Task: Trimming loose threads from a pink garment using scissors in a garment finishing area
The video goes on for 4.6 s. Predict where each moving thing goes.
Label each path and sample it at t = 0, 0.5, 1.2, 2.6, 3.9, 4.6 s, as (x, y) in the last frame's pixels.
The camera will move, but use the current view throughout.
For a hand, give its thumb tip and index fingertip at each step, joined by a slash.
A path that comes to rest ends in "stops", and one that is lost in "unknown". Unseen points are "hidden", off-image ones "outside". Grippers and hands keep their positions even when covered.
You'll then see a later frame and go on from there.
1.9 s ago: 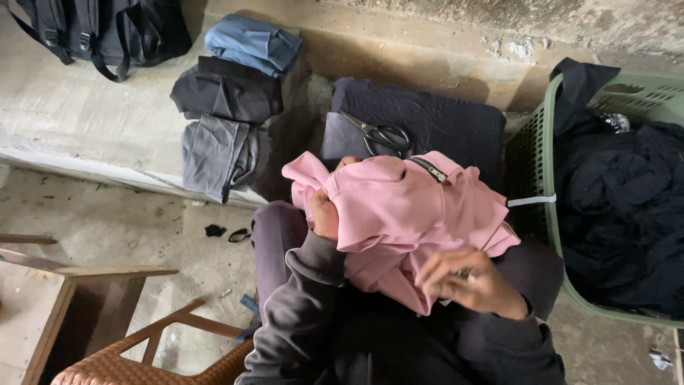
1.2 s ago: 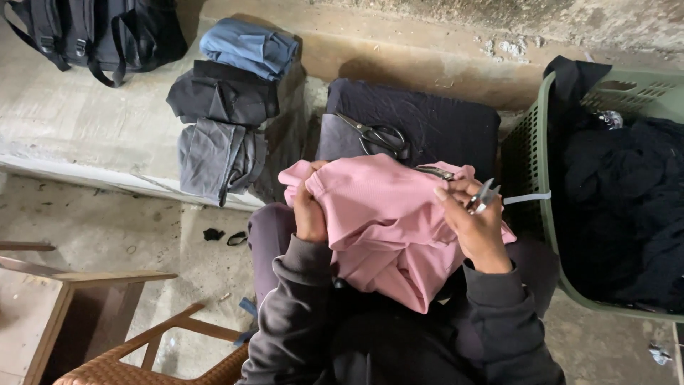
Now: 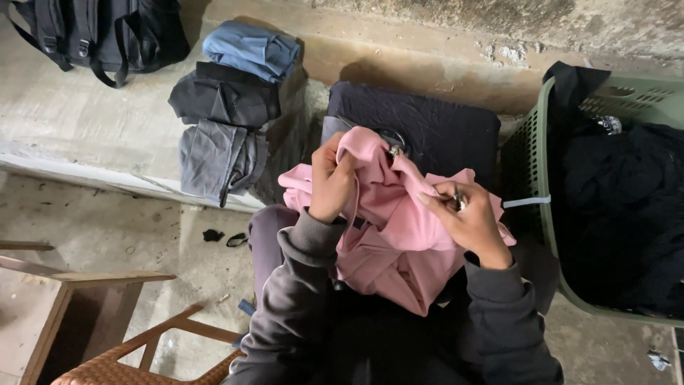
pink garment with zipper: (393, 219) (399, 220) (403, 226) (389, 218) (394, 228) (399, 245)
small metal thread snips: (456, 200) (499, 189) (489, 211) (459, 200) (544, 202) (536, 198)
left hand: (356, 152)/(366, 152) (363, 165)/(340, 165) (411, 195)/(391, 211) (352, 183)/(329, 179) (324, 183)/(321, 180) (425, 221)/(426, 209)
right hand: (423, 199)/(428, 197) (452, 179)/(455, 190) (433, 211)/(442, 211) (418, 215)/(418, 194) (489, 205)/(483, 199) (485, 198)/(476, 192)

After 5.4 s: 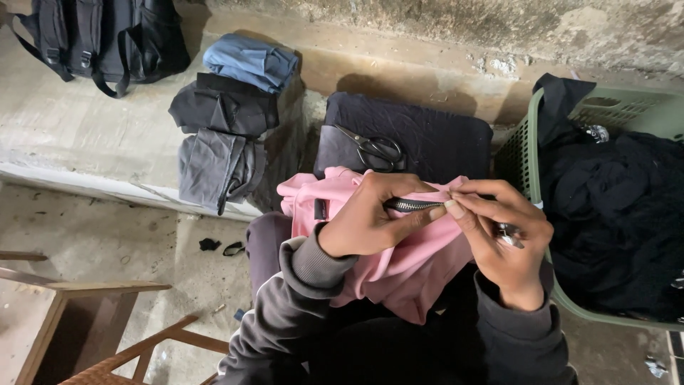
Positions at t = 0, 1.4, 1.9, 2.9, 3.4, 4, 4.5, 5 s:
pink garment with zipper: (398, 255) (397, 233) (394, 221) (407, 220) (394, 209) (409, 207) (418, 206) (401, 213)
small metal thread snips: (508, 233) (511, 193) (481, 209) (519, 148) (438, 208) (526, 166) (554, 159) (491, 202)
left hand: (437, 214)/(442, 205) (406, 181)/(414, 172) (397, 139)/(401, 133) (356, 185)/(354, 190) (367, 109)/(377, 117) (345, 129)/(345, 135) (370, 175)/(365, 171) (392, 135)/(392, 149)
right hand: (447, 202)/(451, 198) (462, 187)/(458, 185) (444, 200)/(445, 205) (487, 138)/(492, 130) (407, 192)/(411, 193) (495, 150)/(489, 159) (521, 145)/(518, 148) (449, 178)/(462, 173)

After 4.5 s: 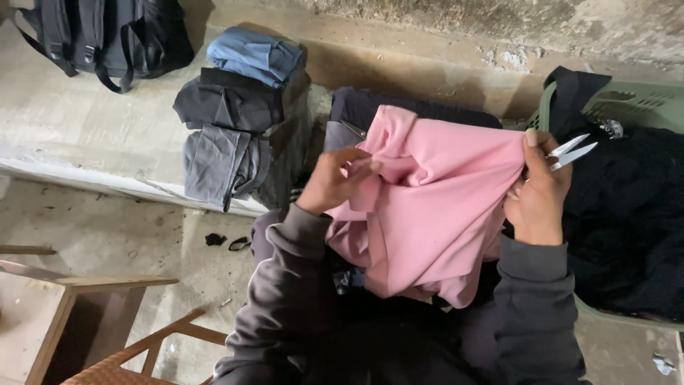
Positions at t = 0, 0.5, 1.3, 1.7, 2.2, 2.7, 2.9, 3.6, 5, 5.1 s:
pink garment with zipper: (425, 201) (409, 207) (421, 182) (417, 201) (415, 208) (401, 197) (396, 197) (408, 193) stops
small metal thread snips: (568, 153) (501, 197) (619, 157) (583, 145) (532, 173) (466, 184) (511, 173) (521, 159) (563, 148) (559, 145)
left hand: (377, 168)/(372, 165) (401, 127)/(400, 142) (328, 69)/(326, 81) (358, 107)/(355, 103) (389, 133)/(399, 119) (355, 104)/(370, 103) (326, 97)/(341, 97) (320, 99)/(332, 98) (327, 134)/(329, 153) (326, 117)/(329, 135)
right hand: (533, 139)/(529, 142) (458, 172)/(471, 167) (573, 137)/(566, 143) (531, 144)/(527, 142) (479, 184)/(477, 174) (419, 193)/(438, 160) (465, 168)/(473, 164) (488, 156)/(487, 152) (525, 133)/(525, 136) (524, 134)/(525, 135)

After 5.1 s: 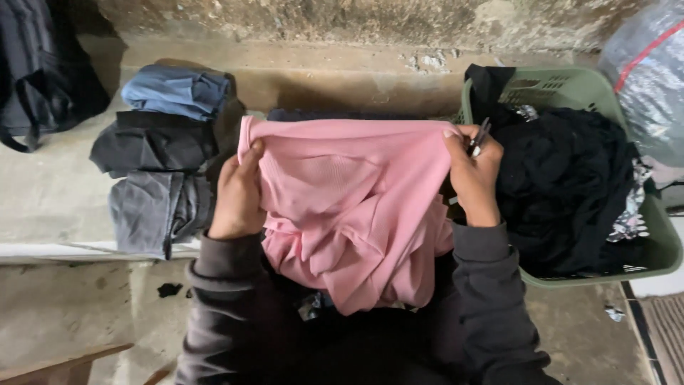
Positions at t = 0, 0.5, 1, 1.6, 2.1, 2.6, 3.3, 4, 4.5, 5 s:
pink garment with zipper: (351, 210) (363, 198) (357, 196) (359, 203) (364, 206) (356, 210) (344, 213) stops
small metal thread snips: (478, 139) (429, 221) (343, 262) (474, 178) (486, 139) (461, 148) (414, 202) (450, 173) (426, 189) (451, 168)
left hand: (257, 146)/(265, 164) (292, 123)/(300, 127) (308, 130)/(300, 117) (294, 125)/(278, 108) (386, 208)/(381, 189) (359, 181)/(370, 196) (338, 168)/(351, 181) (363, 208)/(372, 183) (337, 155)/(344, 177) (343, 157)/(324, 152)
right hand: (447, 134)/(448, 134) (384, 210)/(398, 194) (335, 233)/(337, 217) (433, 162)/(430, 162) (452, 130)/(453, 138) (431, 145)/(427, 139) (370, 205)/(383, 166) (412, 188)/(405, 188) (380, 209)/(383, 191) (411, 177)/(407, 179)

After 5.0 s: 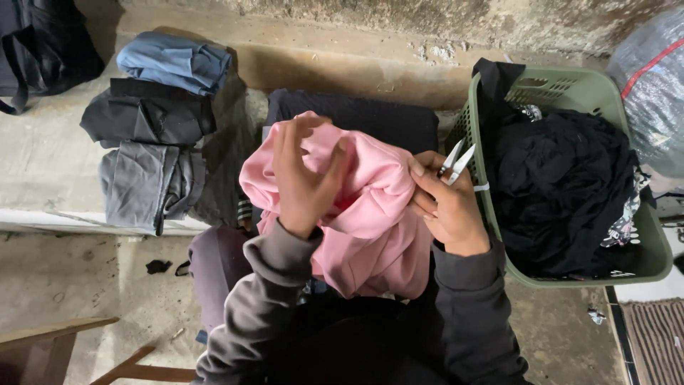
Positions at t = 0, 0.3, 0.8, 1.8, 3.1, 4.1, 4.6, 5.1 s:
pink garment with zipper: (344, 201) (340, 196) (340, 196) (333, 197) (335, 192) (330, 199) (328, 199) (336, 203)
small metal thread snips: (455, 163) (467, 161) (474, 165) (453, 223) (451, 201) (453, 200) (448, 199) (456, 199)
left hand: (347, 141)/(328, 133) (388, 204)/(371, 188) (380, 207)/(369, 195) (385, 215)/(387, 185) (390, 210)/(389, 204) (390, 204)/(393, 201) (385, 198)/(386, 190) (392, 199)/(391, 192)
right hand: (414, 168)/(409, 170) (431, 160)/(426, 165) (438, 156)/(430, 156) (406, 193)/(412, 194) (399, 195)/(400, 198) (400, 192)/(397, 195) (397, 190)/(395, 186) (414, 186)/(408, 179)

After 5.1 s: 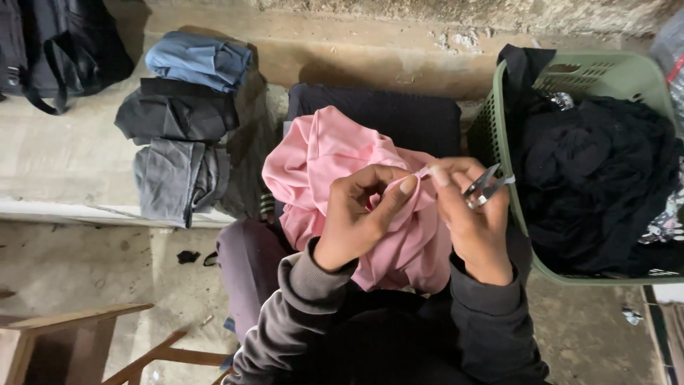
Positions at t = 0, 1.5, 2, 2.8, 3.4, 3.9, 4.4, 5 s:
pink garment with zipper: (358, 192) (357, 187) (355, 189) (358, 185) (370, 184) (365, 184) stops
small metal thread snips: (483, 187) (434, 178) (432, 176) (432, 177) (442, 184) (441, 182) (436, 184) (435, 182)
left hand: (415, 188)/(414, 181) (420, 179)/(419, 176) (419, 178)/(417, 176) (418, 179)/(420, 178) (425, 186)/(426, 182) (421, 185)/(424, 182) (426, 182)/(428, 180) (425, 180)/(427, 176)
right hand: (439, 175)/(432, 168) (434, 177)/(435, 228) (434, 176)/(432, 226) (442, 177)/(441, 227) (449, 189)/(433, 215) (449, 184)/(443, 221) (441, 180)/(443, 229) (444, 181)/(447, 236)

